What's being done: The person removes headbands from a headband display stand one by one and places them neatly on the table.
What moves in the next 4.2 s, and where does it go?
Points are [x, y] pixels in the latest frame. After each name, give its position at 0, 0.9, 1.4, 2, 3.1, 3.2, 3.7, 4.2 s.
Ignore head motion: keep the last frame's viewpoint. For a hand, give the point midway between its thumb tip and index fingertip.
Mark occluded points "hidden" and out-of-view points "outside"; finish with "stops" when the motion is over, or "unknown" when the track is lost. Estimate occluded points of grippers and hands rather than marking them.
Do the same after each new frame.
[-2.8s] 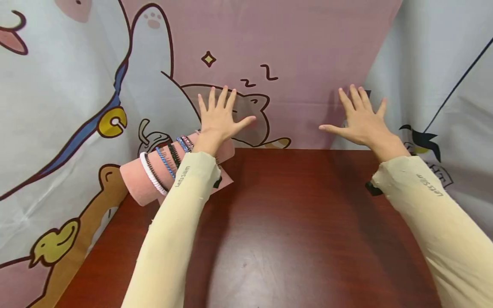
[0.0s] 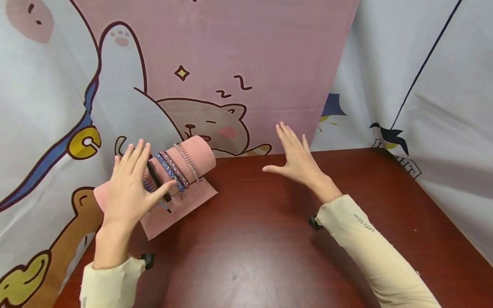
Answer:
thin light pink beaded headband: [188, 160] [188, 160] [188, 160] [188, 160] [188, 160] [188, 160] [188, 140] [192, 137]
left hand: [166, 165] [130, 186] [120, 194] [119, 193] [141, 176] stops

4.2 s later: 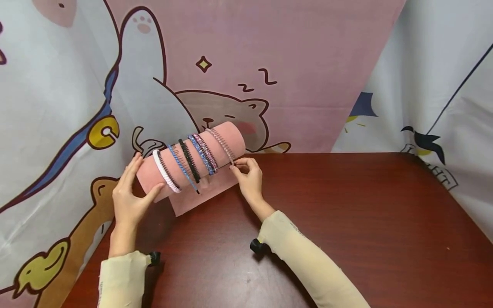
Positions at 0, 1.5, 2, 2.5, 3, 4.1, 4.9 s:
thin light pink beaded headband: [223, 144] [241, 121] [245, 116] [252, 114] [258, 117] [275, 136] [279, 145]
right hand: [238, 164] [261, 139] [265, 134] [274, 134] [281, 137] [300, 154] [304, 161]

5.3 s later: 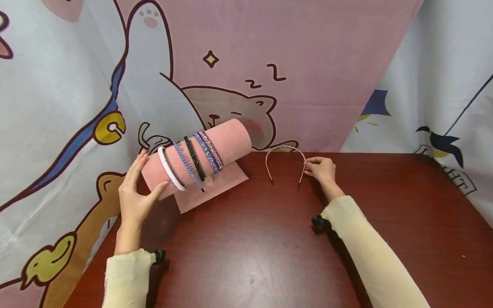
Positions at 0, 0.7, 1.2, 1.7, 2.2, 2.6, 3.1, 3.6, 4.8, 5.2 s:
right hand: [312, 162] [311, 164] [310, 165] [312, 164] [314, 161] [313, 158] [312, 157] [306, 159] [284, 169] [275, 172]

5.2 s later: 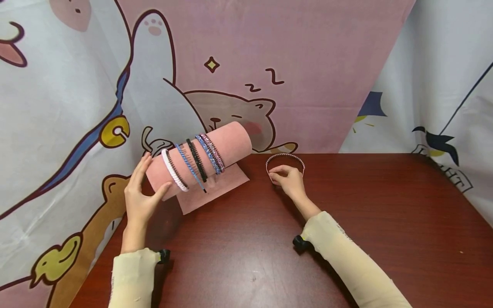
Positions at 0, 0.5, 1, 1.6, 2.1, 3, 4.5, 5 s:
black headband with pink-purple glitter: [215, 151] [215, 151] [215, 151] [215, 151] [214, 148] [226, 140] [250, 125] [258, 118]
right hand: [275, 173] [259, 174] [241, 171] [227, 166] [227, 164] [243, 162] [266, 156] [275, 154]

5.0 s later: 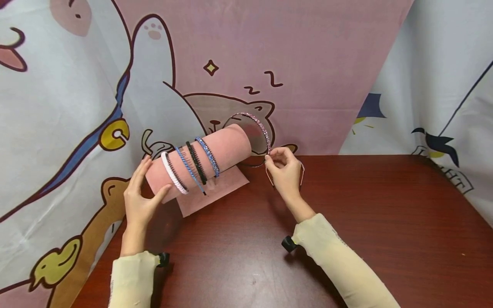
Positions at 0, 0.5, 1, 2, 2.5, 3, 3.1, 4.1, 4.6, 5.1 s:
black headband with pink-purple glitter: [257, 120] [268, 115] [276, 110] [289, 129] [306, 138] [314, 139] [315, 139] [322, 141] [322, 146] [319, 148]
right hand: [275, 156] [286, 149] [294, 143] [318, 144] [333, 147] [344, 148] [345, 148] [351, 148] [350, 152] [347, 156]

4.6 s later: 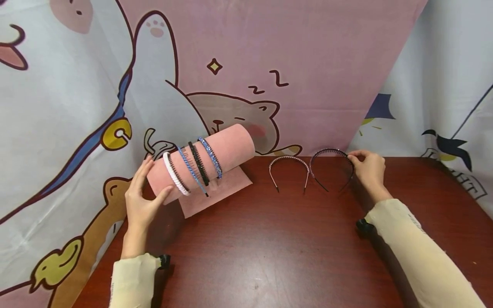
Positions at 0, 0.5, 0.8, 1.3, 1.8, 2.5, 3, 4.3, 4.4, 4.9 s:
black headband with pink-purple glitter: [330, 150] [326, 152] [325, 152] [325, 155] [326, 156] [322, 165] stops
right hand: [357, 154] [353, 157] [352, 159] [352, 161] [352, 160] [351, 156] [346, 153] [313, 149] [311, 149] [292, 148]

